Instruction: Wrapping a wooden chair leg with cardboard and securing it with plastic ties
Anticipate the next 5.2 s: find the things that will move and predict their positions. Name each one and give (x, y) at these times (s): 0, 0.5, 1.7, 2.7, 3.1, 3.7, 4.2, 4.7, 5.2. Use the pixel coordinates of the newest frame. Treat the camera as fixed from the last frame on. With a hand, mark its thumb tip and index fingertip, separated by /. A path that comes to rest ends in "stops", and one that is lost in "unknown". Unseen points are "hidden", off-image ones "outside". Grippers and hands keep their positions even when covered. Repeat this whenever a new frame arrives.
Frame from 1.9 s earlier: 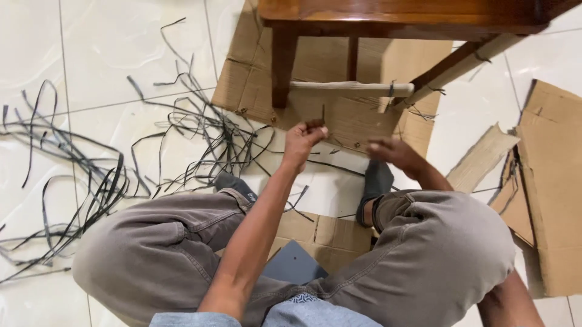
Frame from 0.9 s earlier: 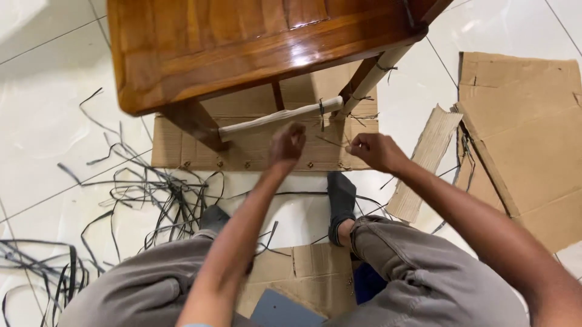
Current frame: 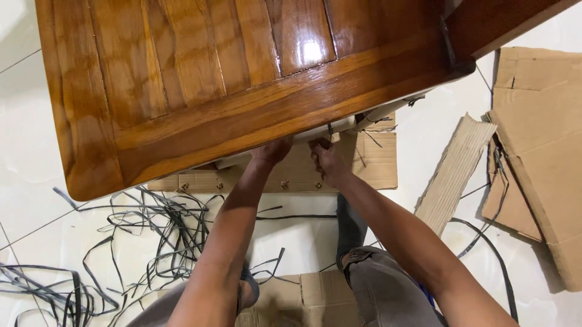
short black plastic tie: (318, 156) (311, 171) (304, 136) (299, 138) (301, 138) (300, 139) (301, 143) (301, 146) (301, 137)
left hand: (289, 129)/(282, 140) (291, 126)/(289, 129) (288, 129)/(287, 130) (285, 132)/(283, 130) (285, 134)/(282, 133) (282, 138)/(279, 133) (278, 137)/(276, 137) (279, 134)/(283, 127) (285, 137)/(297, 128)
right hand: (312, 145)/(311, 152) (306, 149)/(303, 147) (316, 123)/(320, 131) (312, 143)/(309, 151) (306, 148)/(309, 136) (302, 153)/(300, 143) (306, 158)/(305, 158) (307, 153)/(303, 146) (303, 144)/(304, 141)

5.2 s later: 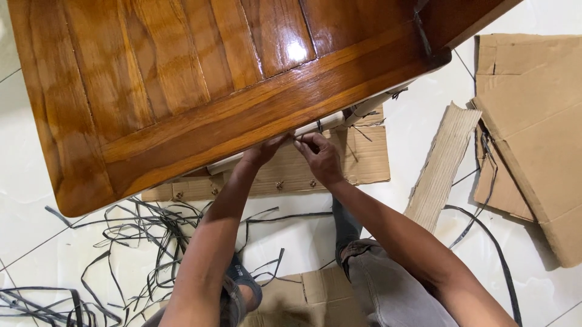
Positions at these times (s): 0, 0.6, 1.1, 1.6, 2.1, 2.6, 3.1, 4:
left hand: (279, 138)/(290, 128) (292, 139)/(286, 133) (275, 137)/(287, 129) (288, 136)/(290, 130) (276, 137)/(292, 130) (283, 136)/(297, 129) (294, 126)/(298, 125) (277, 134)/(279, 126)
right hand: (295, 144)/(296, 141) (297, 130)/(297, 132) (305, 128)/(304, 131) (296, 142)/(293, 139) (300, 135)/(300, 133) (299, 136)/(297, 134) (301, 134)/(299, 133) (305, 148)/(301, 144)

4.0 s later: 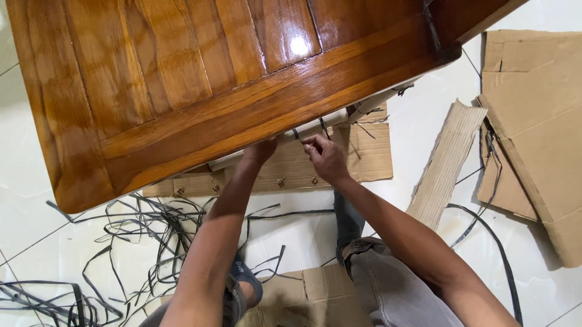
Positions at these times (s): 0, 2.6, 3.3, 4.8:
right hand: (307, 146)/(302, 142) (299, 130)/(303, 129) (296, 132)/(296, 131) (296, 136)/(295, 133)

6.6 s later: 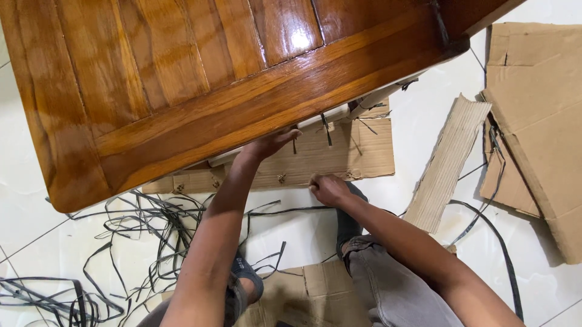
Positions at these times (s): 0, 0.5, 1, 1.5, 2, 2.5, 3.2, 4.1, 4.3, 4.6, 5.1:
short black plastic tie: (295, 138) (310, 125) stops
short black plastic tie: (265, 204) (265, 204) (265, 204) (265, 204) (265, 204) (265, 204) (243, 198) (276, 194) (279, 192) (284, 180) (294, 152)
left hand: (298, 133)/(297, 125) (293, 125)/(287, 130) (286, 196)/(286, 195) (272, 201)/(272, 198) (265, 208)/(263, 204) (270, 205)/(263, 197) (266, 199)/(261, 192) (296, 180)/(297, 179) (296, 179)/(298, 178) (285, 164)/(283, 166) (277, 125)/(276, 121)
right hand: (312, 185)/(314, 185) (315, 186)/(315, 185) (336, 181)/(335, 176) (371, 138)/(363, 126) (310, 138)/(314, 125) (279, 171)/(272, 160) (277, 180)/(272, 176) (286, 179)/(289, 179) (292, 174)/(297, 179) (299, 171)/(305, 168) (316, 160)/(318, 161)

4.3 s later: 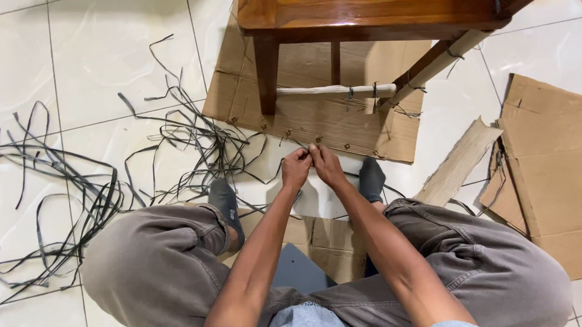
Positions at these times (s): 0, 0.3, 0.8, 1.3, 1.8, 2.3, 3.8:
short black plastic tie: (303, 147) (309, 139) (320, 124) (319, 118) (301, 125) (302, 124) (311, 89)
left hand: (311, 155)/(312, 157) (307, 139)/(303, 144) (310, 108)/(309, 106) (302, 112)/(305, 104) (304, 111)/(304, 112) (308, 107)/(297, 111) (309, 101)/(310, 102)
right hand: (311, 146)/(311, 157) (316, 148)/(320, 149) (327, 152)/(328, 155) (324, 137)/(324, 141) (312, 121)/(317, 125) (308, 122)/(314, 126) (316, 105)/(322, 111)

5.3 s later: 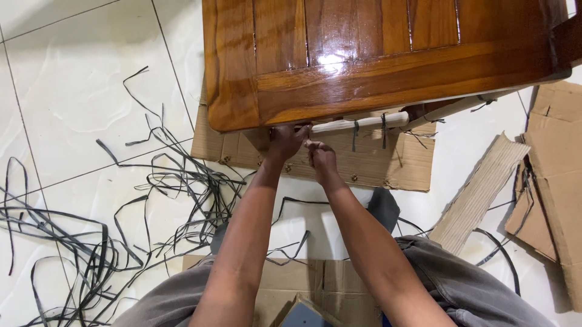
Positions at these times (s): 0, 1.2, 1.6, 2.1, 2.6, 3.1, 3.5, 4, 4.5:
left hand: (310, 129)/(305, 120) (310, 132)/(315, 130) (313, 131)/(314, 131) (313, 130)/(313, 133) (305, 120)/(304, 130) (313, 128)/(313, 127) (307, 122)/(310, 125) (303, 121)/(301, 125) (305, 120)/(299, 134)
right hand: (308, 143)/(306, 145) (306, 138)/(306, 139) (313, 131)/(317, 134) (316, 130)/(321, 132) (314, 131)/(309, 132) (317, 130)/(314, 129) (313, 132)/(313, 133) (312, 139)/(312, 141) (313, 139)/(311, 140)

